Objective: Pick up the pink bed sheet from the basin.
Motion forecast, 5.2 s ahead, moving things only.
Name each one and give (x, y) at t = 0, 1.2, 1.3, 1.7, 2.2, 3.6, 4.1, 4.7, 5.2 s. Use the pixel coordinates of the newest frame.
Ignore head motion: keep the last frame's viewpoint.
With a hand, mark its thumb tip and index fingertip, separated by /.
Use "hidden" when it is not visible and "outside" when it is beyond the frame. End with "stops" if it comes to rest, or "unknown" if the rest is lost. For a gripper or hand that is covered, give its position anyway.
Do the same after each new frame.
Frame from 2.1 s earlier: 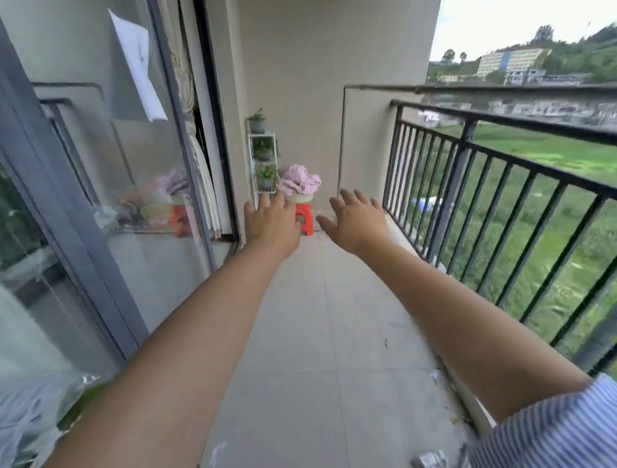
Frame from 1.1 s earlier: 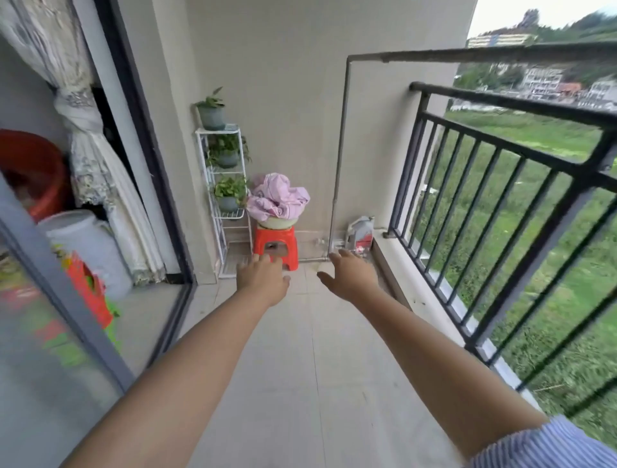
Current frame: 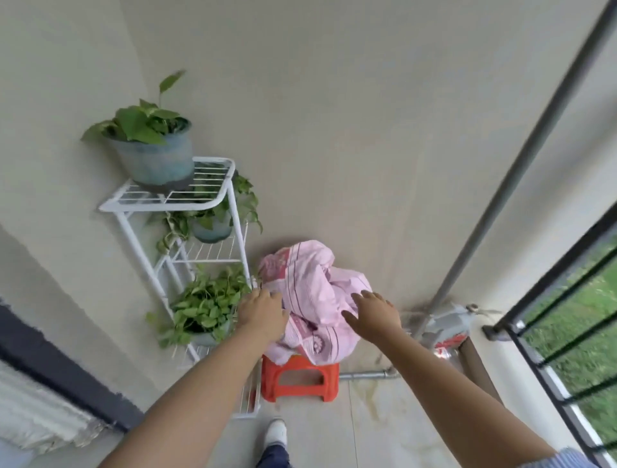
pink patterned bed sheet: (313, 299) (312, 286) (312, 288) (309, 289) (316, 295) (308, 297) (317, 281) (326, 286) (329, 283)
left hand: (288, 306)/(277, 292) (311, 268)/(308, 272) (310, 277)/(308, 279) (285, 291)/(279, 292) (311, 269)/(313, 272) (273, 254)/(277, 255) (303, 229)/(304, 227) (285, 251)/(289, 249) (319, 265)/(312, 270)
right hand: (343, 311)/(352, 299) (336, 289)/(334, 291) (339, 280)/(337, 284) (324, 274)/(330, 268) (349, 277)/(358, 282) (322, 301)/(316, 301) (333, 261)/(325, 261) (371, 257)/(368, 255) (373, 263)/(365, 268)

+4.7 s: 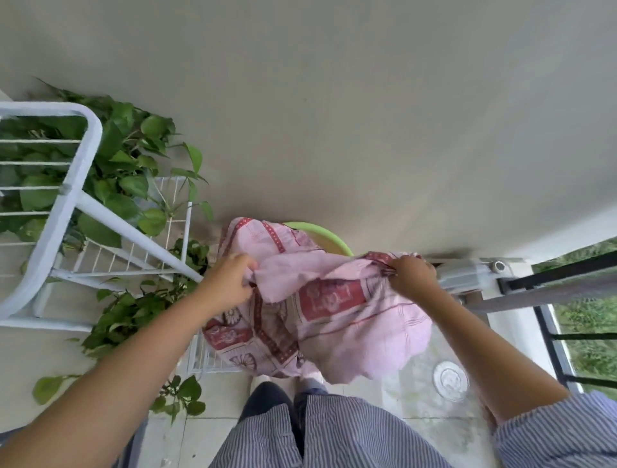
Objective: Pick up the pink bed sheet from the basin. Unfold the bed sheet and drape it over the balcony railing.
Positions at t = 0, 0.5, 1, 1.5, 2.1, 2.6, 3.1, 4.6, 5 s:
pink patterned bed sheet: (316, 301) (325, 304) (324, 324) (322, 314) (314, 302) (315, 296) (406, 279) hidden hidden
left hand: (245, 280)/(253, 268) (303, 313)/(293, 309) (346, 309)/(337, 299) (283, 281)/(291, 274) (290, 300)/(301, 274) (300, 265)/(296, 248) (447, 174)/(446, 153) unknown
right hand: (390, 272)/(385, 259) (396, 311)/(380, 308) (368, 325)/(363, 318) (358, 381)/(358, 328) (362, 310)/(368, 295) (366, 300)/(365, 303) (540, 183)/(518, 170) unknown

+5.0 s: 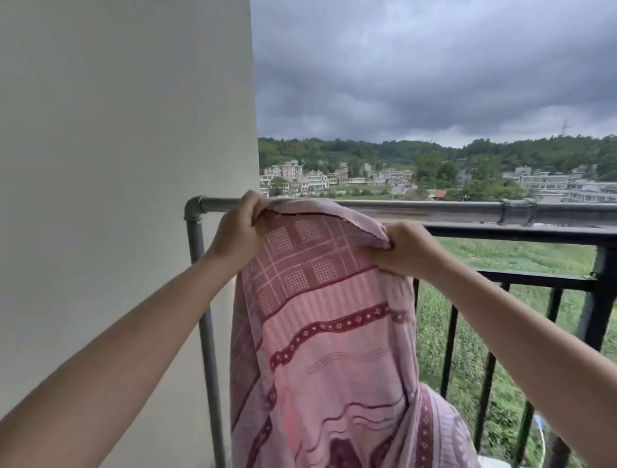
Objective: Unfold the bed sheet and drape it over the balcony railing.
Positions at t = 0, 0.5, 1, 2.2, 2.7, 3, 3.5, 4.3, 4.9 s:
pink patterned bed sheet: (333, 347) (295, 358) (274, 358) (240, 355) (293, 220) (302, 281) (284, 275) (275, 267) (264, 228)
left hand: (267, 208)/(272, 214) (280, 336)/(278, 333) (282, 239)/(267, 234) (175, 229)/(175, 218) (241, 128)/(230, 82) (265, 202)/(262, 208) (248, 215)/(252, 200) (216, 201)/(212, 189) (199, 130)/(204, 117)
right hand: (356, 252)/(373, 262) (378, 210)/(366, 209) (323, 282)/(309, 265) (351, 255)/(344, 258) (352, 111)/(377, 60) (352, 207)/(355, 215) (304, 202)/(312, 202) (319, 162)/(320, 168) (340, 111)/(340, 117)

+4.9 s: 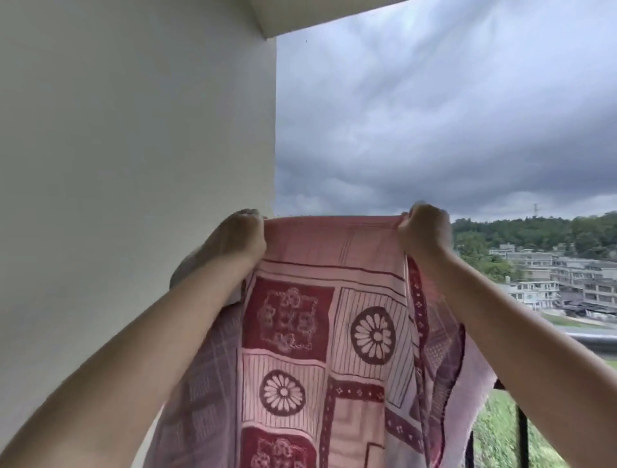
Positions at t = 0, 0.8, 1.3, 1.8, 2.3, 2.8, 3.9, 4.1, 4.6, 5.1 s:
pink patterned bed sheet: (323, 347) (342, 424) outside (490, 420) (548, 451) outside outside outside outside outside
left hand: (250, 230)/(254, 215) (378, 324)/(374, 306) (386, 344)/(404, 320) (505, 270)/(474, 260) (606, 306)/(587, 310) (612, 305)/(588, 308) outside outside outside outside
right hand: (412, 215)/(410, 220) (432, 279)/(444, 286) (522, 458)/outside outside outside outside outside outside outside outside

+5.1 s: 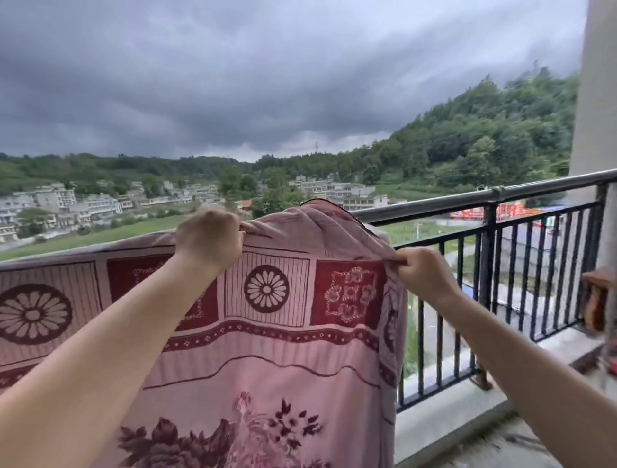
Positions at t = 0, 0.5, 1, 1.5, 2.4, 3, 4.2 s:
pink patterned bed sheet: (227, 352) (265, 262) (315, 293) (333, 294) (368, 272) (430, 254) (471, 240)
left hand: (238, 224)/(228, 229) (255, 167)/(257, 146) (353, 214)/(344, 205) (357, 206)/(340, 205) (371, 191)/(354, 203) (443, 190)/(439, 198) (491, 174)/(482, 186)
right hand: (388, 262)/(393, 276) (341, 127)/(337, 111) (397, 201)/(398, 204) (425, 248)/(428, 266) (453, 152)/(437, 151) (448, 182)/(444, 188) (482, 184)/(472, 187)

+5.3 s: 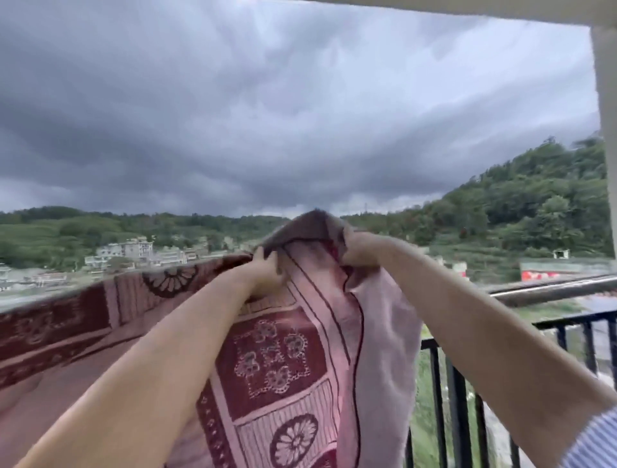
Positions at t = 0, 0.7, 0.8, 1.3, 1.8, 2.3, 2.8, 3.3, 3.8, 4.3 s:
pink patterned bed sheet: (241, 357) (251, 462) (255, 453) (375, 394) (433, 360) (463, 393) (514, 385) (577, 347) (616, 351) outside
left hand: (277, 267)/(265, 249) (307, 342)/(299, 343) (318, 333)/(304, 332) (412, 278)/(412, 284) (467, 267)/(455, 282) (505, 305)/(493, 295) (513, 278)/(507, 278) (586, 266)/(575, 275) outside/(604, 275) (612, 286)/(593, 273)
right hand: (341, 256)/(347, 234) (386, 403)/(402, 397) (417, 398)/(425, 416) (484, 276)/(498, 287) (499, 270)/(509, 278) (533, 328)/(535, 334) (564, 282)/(582, 299) outside outside outside

